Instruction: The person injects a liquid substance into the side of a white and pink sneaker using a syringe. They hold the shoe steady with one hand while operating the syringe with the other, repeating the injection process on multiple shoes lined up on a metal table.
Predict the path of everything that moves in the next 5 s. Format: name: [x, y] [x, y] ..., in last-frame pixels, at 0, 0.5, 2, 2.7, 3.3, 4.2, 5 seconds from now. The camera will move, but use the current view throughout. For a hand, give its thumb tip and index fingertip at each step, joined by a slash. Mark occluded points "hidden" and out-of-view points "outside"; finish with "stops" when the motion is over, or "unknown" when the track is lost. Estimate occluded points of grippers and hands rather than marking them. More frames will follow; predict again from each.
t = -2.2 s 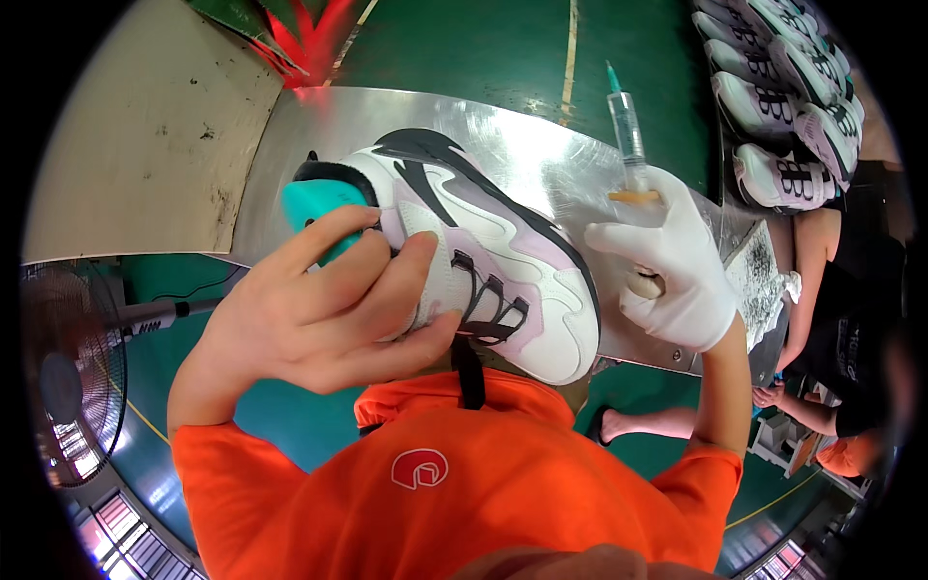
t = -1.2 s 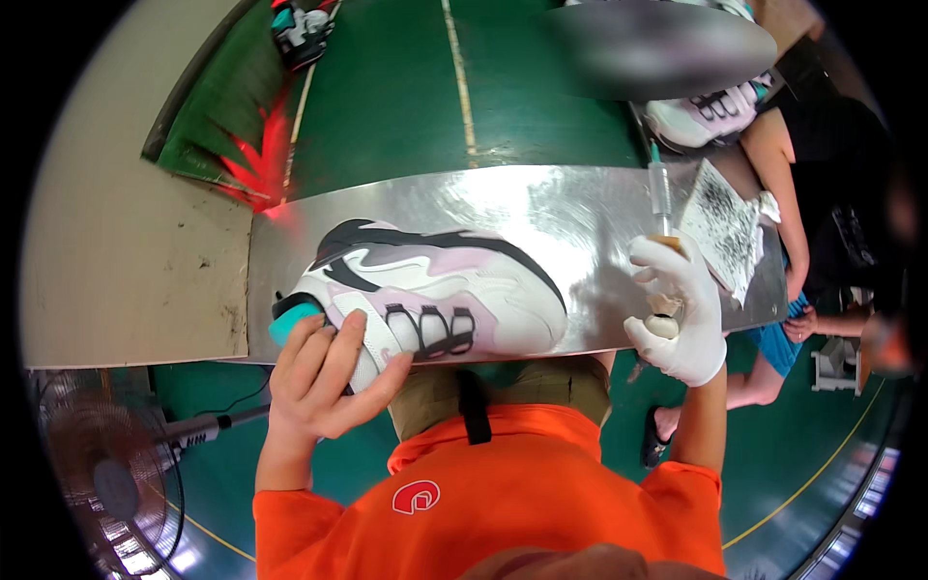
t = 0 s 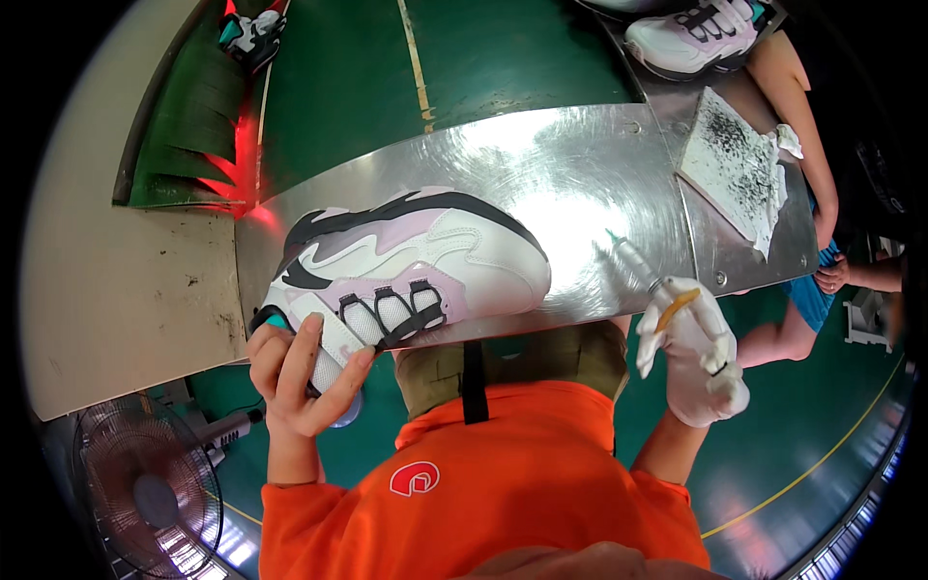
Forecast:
clear syringe with teal tip: [650, 283] [605, 282] [596, 159] [721, 201] [701, 199] [708, 218] [731, 216]
white and pink sneaker: [406, 275] [407, 278] [408, 270] [387, 32] [360, 11] stops
white and pink sneaker: outside outside outside outside outside [446, 199] [419, 276]
left hand: [348, 345]/[370, 351] [353, 342]/[371, 347] [353, 345]/[373, 351] [347, 38]/[338, 0] outside [567, 348]/[584, 362] [380, 353]/[391, 351]
right hand: [720, 393]/[664, 282] [729, 390]/[616, 274] [588, 256]/[605, 170] [644, 249]/[712, 207] [620, 233]/[690, 194] [648, 264]/[701, 211] [703, 268]/[721, 203]

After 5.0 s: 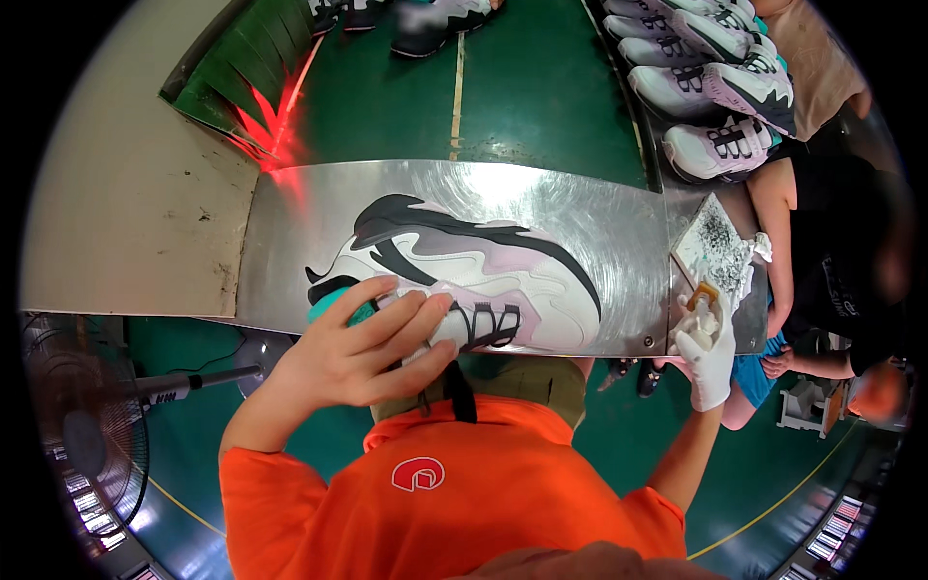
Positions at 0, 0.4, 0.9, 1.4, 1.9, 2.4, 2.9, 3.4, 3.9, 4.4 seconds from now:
clear syringe with teal tip: [706, 297] [691, 299] [635, 279] [721, 315] [716, 353] [679, 315] [624, 265] [621, 264] [624, 268] [636, 281]
white and pink sneaker: [464, 283] [466, 277] [460, 272] [483, 278] [486, 283] [470, 274] [462, 271] [461, 268] [461, 270] [466, 274]
left hand: [416, 343]/[437, 342] [422, 338]/[445, 340] [431, 334]/[444, 336] [427, 322]/[443, 319] [428, 322]/[444, 310] [428, 326]/[444, 323] [434, 329]/[447, 332] [437, 326]/[450, 330] [436, 328]/[450, 330] [429, 326]/[444, 326]
right hand: [676, 332]/[700, 286] [689, 323]/[691, 292] [754, 321]/[659, 248] [762, 368]/[735, 311] [745, 415]/[729, 351] [753, 350]/[693, 317] [745, 281]/[650, 266] [760, 287]/[643, 253] [763, 303]/[638, 256] [778, 324]/[652, 267]

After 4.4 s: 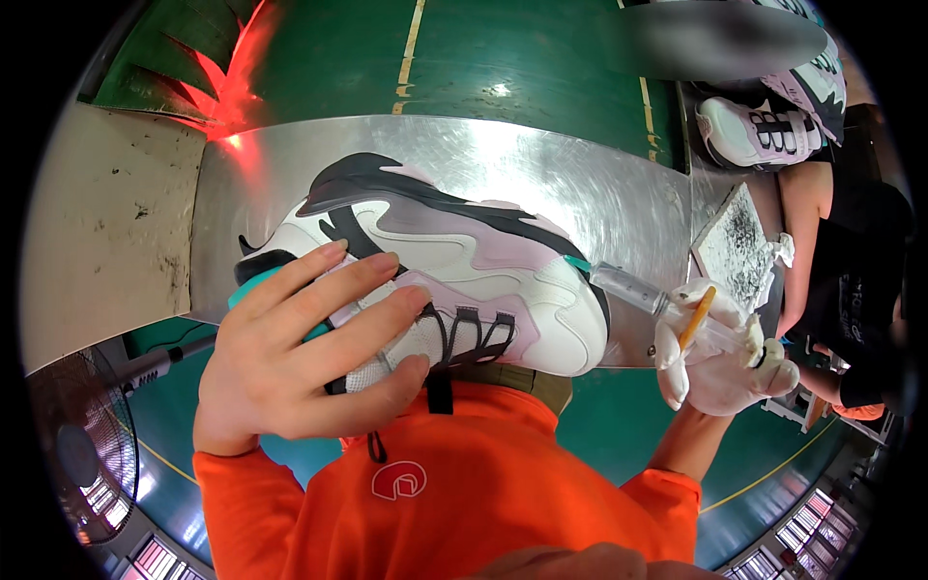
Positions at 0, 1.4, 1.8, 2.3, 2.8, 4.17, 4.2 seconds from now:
clear syringe with teal tip: [655, 302] [650, 357] [654, 368] [653, 378] [614, 337] [766, 312] [764, 298]
white and pink sneaker: [435, 275] [481, 298] [487, 299] [502, 294] [507, 234] [643, 433] [572, 383]
left hand: [383, 355]/[399, 364] [434, 392]/[453, 392] [428, 389]/[454, 388] [431, 382]/[464, 362] [444, 291]/[469, 203] [615, 152]/[628, 23] [512, 96]/outside
right hand: [806, 392]/[678, 289] [702, 465]/[663, 367] [692, 497]/[666, 400] [664, 495]/[648, 383] [579, 459]/[608, 387] [744, 512]/[777, 306] [757, 509]/[778, 268]

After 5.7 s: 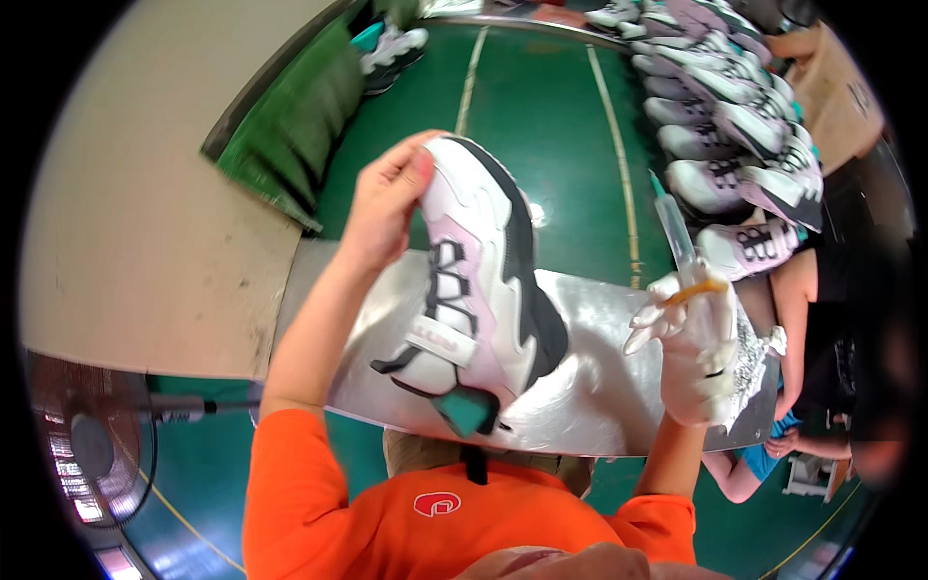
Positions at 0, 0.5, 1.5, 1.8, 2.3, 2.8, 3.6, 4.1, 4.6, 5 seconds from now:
clear syringe with teal tip: [682, 249] [711, 378] [701, 419] [704, 418] [708, 383] [702, 373] [724, 445] [707, 417] [656, 436] [646, 436]
white and pink sneaker: [478, 283] [554, 229] [568, 62] [602, 71] [602, 71] [602, 71] [602, 71] hidden hidden hidden
white and pink sneaker: [783, 181] [783, 181] [783, 181] [783, 181] [777, 189] [539, 350] [538, 389] [496, 392] stops
left hand: [428, 152]/[449, 141] [507, 99]/[534, 106] [532, 61]/[527, 71] [665, 130]/[660, 163] [739, 189]/[735, 195] [540, 424]/[556, 422] [451, 380]/[461, 370] [452, 437]/[462, 438] stops
right hand: [706, 342]/[689, 251] [649, 411]/[705, 378] [641, 428]/[704, 415] [641, 422]/[709, 415] [647, 393]/[693, 376] [658, 378]/[701, 361] [720, 508]/[734, 438] [693, 454]/[709, 406] [739, 499]/[673, 439] [741, 512]/[660, 430]

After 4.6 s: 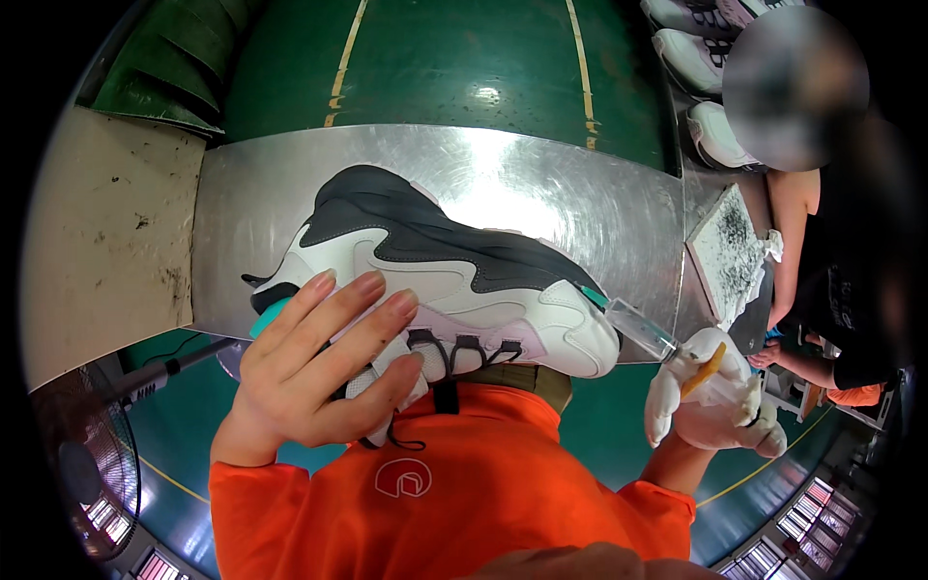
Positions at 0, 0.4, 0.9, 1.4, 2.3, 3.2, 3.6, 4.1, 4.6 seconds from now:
clear syringe with teal tip: [664, 345] [654, 345] [664, 355] [665, 362] [642, 386] [579, 333] [580, 326] [741, 353] [479, 104]
white and pink sneaker: [435, 287] [436, 291] [482, 313] [513, 327] [526, 332] [602, 242] [528, 235] [551, 265] [353, 201]
left hand: [389, 361]/[398, 361] [389, 363]/[397, 364] [382, 368]/[401, 364] [385, 385]/[410, 381] [404, 379]/[433, 367] [436, 319]/[439, 168] [610, 215]/[586, 179] [738, 218]/[683, 106] [233, 40]/[288, 2]
right hand: [763, 435]/[688, 351] [769, 457]/[670, 338] [758, 454]/[667, 352] [727, 447]/[659, 354] [633, 522]/[635, 396] [553, 444]/[579, 356] [549, 447]/[576, 342] [737, 483]/[725, 365] [694, 396]/[494, 88]

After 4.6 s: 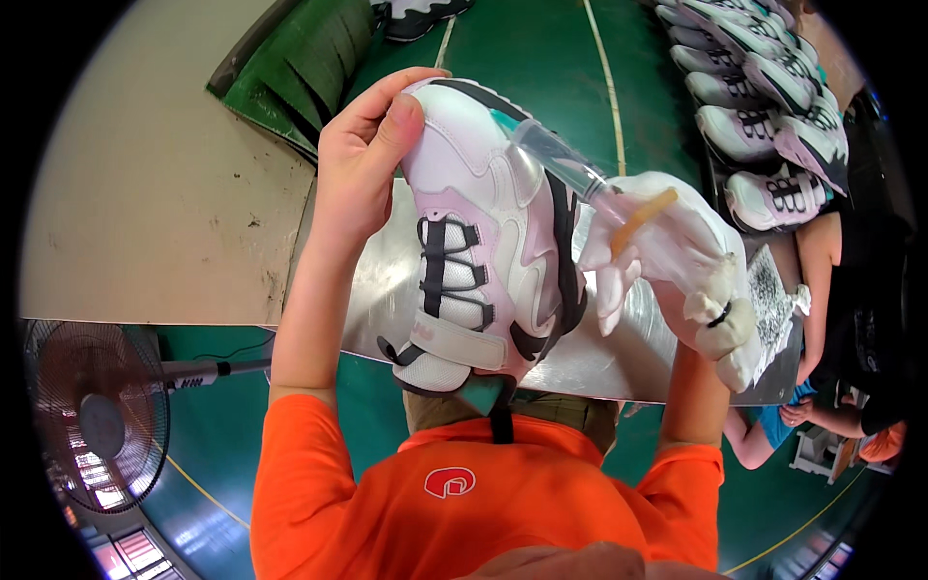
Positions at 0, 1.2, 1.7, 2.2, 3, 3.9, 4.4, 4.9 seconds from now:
clear syringe with teal tip: [594, 188] [620, 228] [724, 362] [716, 359] [726, 347] [740, 368] [689, 388] [687, 388]
white and pink sneaker: [486, 239] [475, 235] [575, 6] [598, 17] [598, 17] hidden hidden hidden
white and pink sneaker: [812, 145] [812, 145] [812, 145] [812, 145] [529, 281] [536, 339] [526, 333] [535, 336]
left hand: [409, 96]/[436, 74] [386, 106]/[412, 110] outside [743, 79]/[734, 143] [559, 365]/[556, 337] [489, 398]/[494, 386] stops
right hand: [713, 357]/[596, 177] [718, 360]/[637, 229] [658, 374]/[720, 358] [649, 374]/[714, 360] [679, 377]/[719, 344] [711, 406]/[736, 363] [769, 479]/[698, 381] [776, 472]/[701, 385]

